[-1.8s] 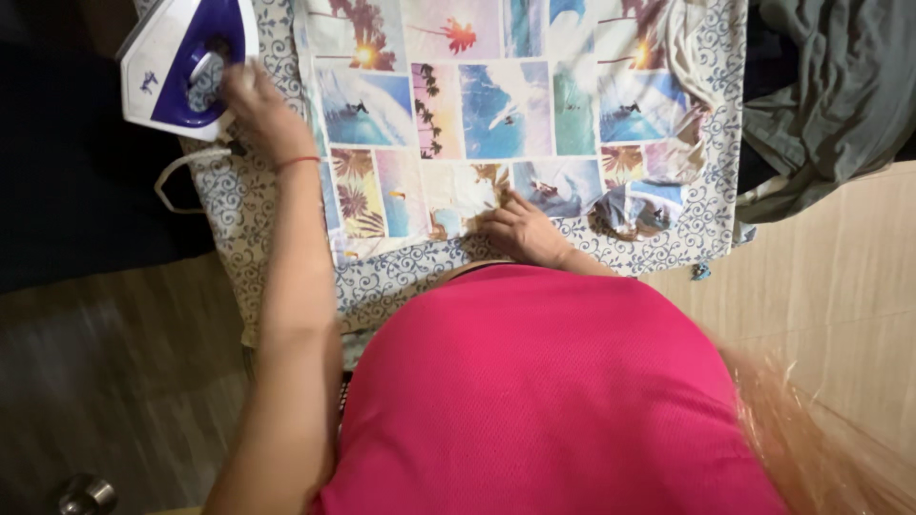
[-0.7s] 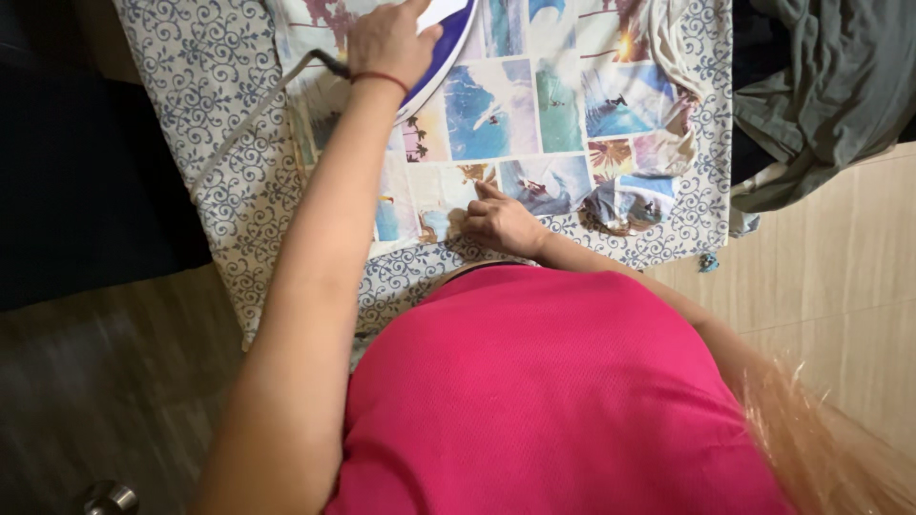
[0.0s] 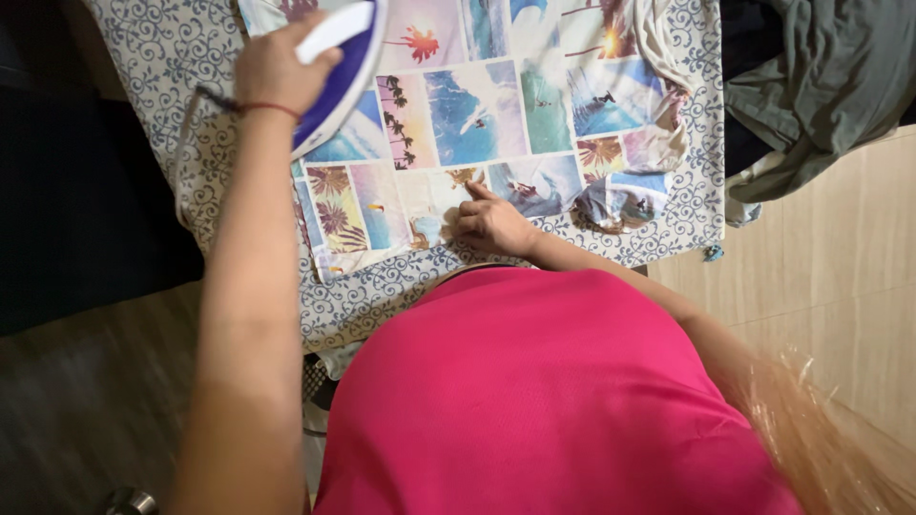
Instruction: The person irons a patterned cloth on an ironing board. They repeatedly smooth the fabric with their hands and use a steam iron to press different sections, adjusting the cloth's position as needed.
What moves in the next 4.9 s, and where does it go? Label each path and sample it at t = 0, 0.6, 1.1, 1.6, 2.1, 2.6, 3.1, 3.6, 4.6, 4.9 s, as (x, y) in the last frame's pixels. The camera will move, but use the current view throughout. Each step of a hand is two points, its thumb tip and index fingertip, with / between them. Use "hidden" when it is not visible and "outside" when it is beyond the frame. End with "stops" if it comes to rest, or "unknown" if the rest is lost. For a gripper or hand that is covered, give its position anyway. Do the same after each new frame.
purple and white steam iron: (329, 72) (424, 51) (279, 113) (276, 80) (283, 100) (342, 166) (317, 192) (438, 244) (408, 255) (434, 222)
left hand: (337, 54)/(321, 15) (443, 38)/(431, 23) (273, 85)/(239, 53) (252, 32)/(234, 44) (272, 67)/(238, 45) (357, 149)/(337, 111) (308, 168)/(282, 140) (445, 234)/(446, 201) (396, 247)/(399, 213) (430, 203)/(426, 171)
right hand: (461, 240)/(460, 235) (459, 240)/(456, 236) (457, 239)/(453, 232) (457, 243)/(453, 235) (480, 241)/(451, 218) (485, 232)/(473, 220) (527, 204)/(502, 174) (606, 202)/(600, 185) (585, 221)/(586, 216) (594, 219)/(592, 220)

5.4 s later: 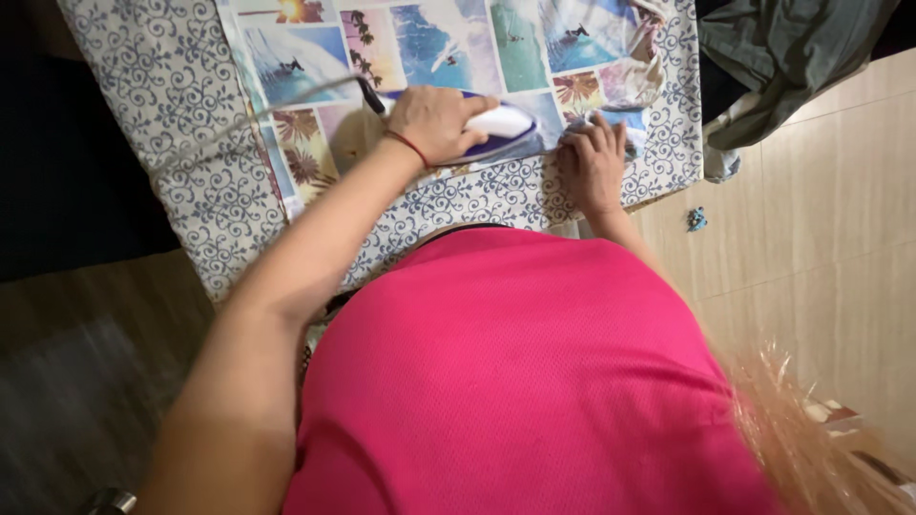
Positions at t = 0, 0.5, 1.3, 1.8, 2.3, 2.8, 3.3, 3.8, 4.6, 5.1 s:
purple and white steam iron: (465, 124) (495, 76) outside outside outside outside outside outside outside outside
surf and palm print T-shirt: (438, 49) (438, 49) outside outside outside stops
left hand: (485, 135)/(492, 102) (520, 103)/(522, 62) outside outside outside (542, 80)/(551, 32) (626, 9)/outside (625, 11)/outside (586, 47)/(595, 20) (616, 26)/outside
right hand: (564, 147)/(567, 139) (623, 105)/(627, 103) (650, 41)/(649, 47) (653, 44)/(656, 60) (643, 54)/(630, 14) (644, 41)/outside (627, 76)/(646, 76) (642, 86)/(647, 98) (632, 65)/(646, 69) (652, 65)/(653, 84)

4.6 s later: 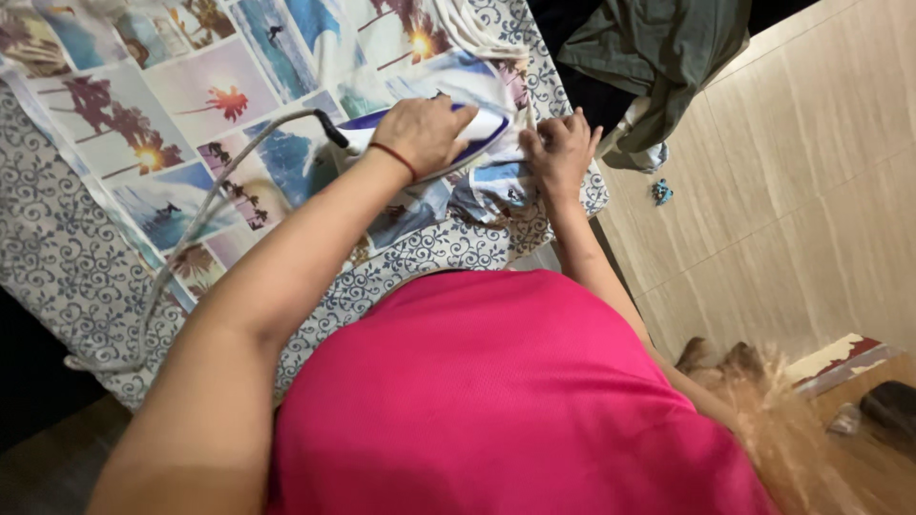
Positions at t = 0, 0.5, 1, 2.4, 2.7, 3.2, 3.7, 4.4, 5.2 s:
purple and white steam iron: (426, 139) (446, 114) (465, 109) (431, 130) (474, 118) (402, 154) (303, 166) (377, 100) (323, 76)
left hand: (465, 145)/(467, 117) (490, 117)/(492, 86) (499, 106)/(502, 86) (464, 142)/(479, 118) (516, 119)/(519, 106) (444, 147)/(445, 127) (350, 151)/(335, 115) (428, 93)/(419, 58) (358, 47)/(347, 6)
right hand: (526, 133)/(540, 132) (547, 125)/(554, 140) (546, 124)/(554, 133) (540, 120)/(547, 127) (586, 129)/(588, 131) (504, 102)/(503, 72) (485, 97)/(498, 55) (493, 41)/(497, 37) (501, 48)/(514, 47)

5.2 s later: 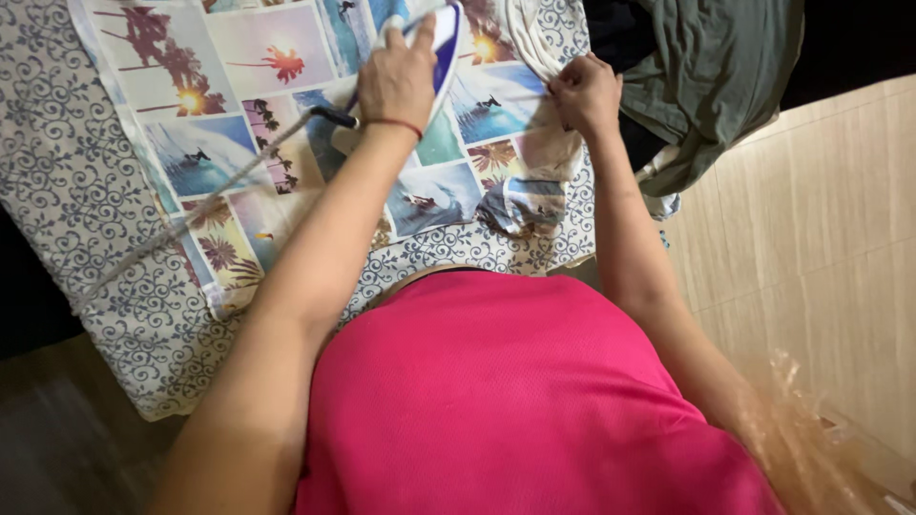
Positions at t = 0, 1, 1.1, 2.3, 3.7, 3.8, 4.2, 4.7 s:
purple and white steam iron: (412, 72) (451, 89) (452, 80) (375, 89) (367, 162) (376, 146) (182, 140) (106, 186)
left hand: (428, 51)/(427, 11) (482, 82)/(492, 50) (486, 64)/(493, 30) (402, 68)/(401, 35) (401, 158)/(413, 127) (410, 138)/(420, 104) (176, 107)/(158, 117) (86, 158)/(38, 130)
right hand: (553, 82)/(564, 83) (542, 82)/(552, 82) (544, 83)/(553, 83) (450, 113)/(459, 71) (481, 72)/(479, 37) (488, 76)/(485, 41) (459, 90)/(450, 54) (377, 141)/(361, 106)

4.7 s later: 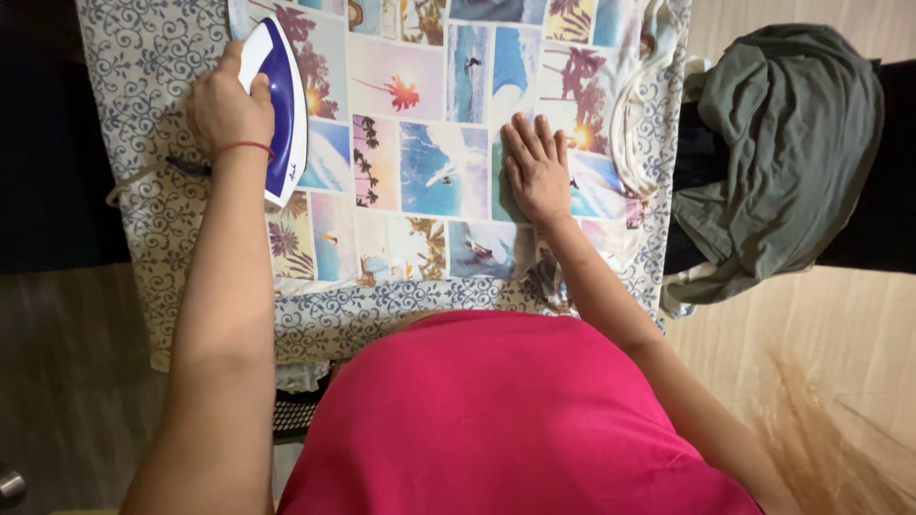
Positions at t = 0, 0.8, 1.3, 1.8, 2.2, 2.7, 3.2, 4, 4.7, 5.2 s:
purple and white steam iron: (269, 112) (271, 202) (270, 87) (374, 193) (355, 164) (117, 130) (205, 125) stops
surf and palm print T-shirt: (444, 124) (444, 124) (444, 124) (444, 124) (444, 124) (444, 124) (466, 117) (442, 65) (440, 68) (442, 74)
left hand: (262, 81)/(237, 42) (276, 184)/(252, 143) (273, 55)/(252, 18) (402, 192)/(403, 158) (369, 158)/(368, 120) (176, 114)/(159, 69) (275, 180)/(243, 139) (208, 0)/outside (549, 182)/(525, 139) (511, 181)/(499, 159)
right hand: (509, 160)/(509, 125) (518, 151)/(517, 118) (521, 167)/(522, 133) (523, 166)/(525, 131) (527, 165)/(529, 132) (530, 165)/(530, 135) (619, 173)/(656, 166) unknown

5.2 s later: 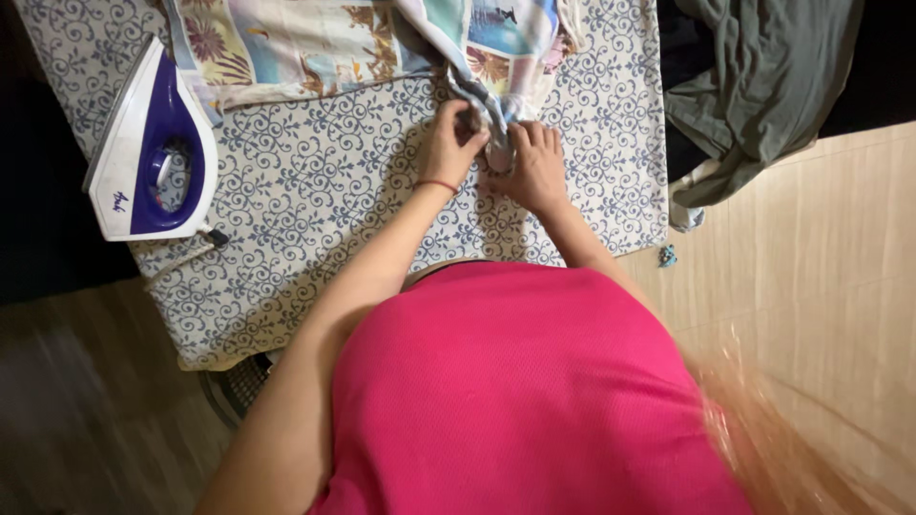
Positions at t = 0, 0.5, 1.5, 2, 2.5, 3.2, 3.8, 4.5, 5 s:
surf and palm print T-shirt: (386, 40) (387, 35) (402, 55) (395, 70) (391, 69) (392, 59) (389, 58) (390, 67) (381, 44)
left hand: (480, 134)/(462, 114) (493, 118)/(474, 93) (434, 142)/(441, 129) (405, 171)/(412, 169) (463, 210)/(458, 211) (458, 197)/(456, 199) (422, 152)/(416, 141) (408, 182)/(409, 175) (409, 68)/(393, 72)
right hand: (495, 171)/(511, 129) (530, 105)/(527, 100) (530, 147)/(542, 140) (501, 214)/(515, 218) (528, 128)/(535, 140) (539, 93)/(543, 88) (518, 148)/(502, 156) (513, 203)/(505, 210) (547, 73)/(557, 81)

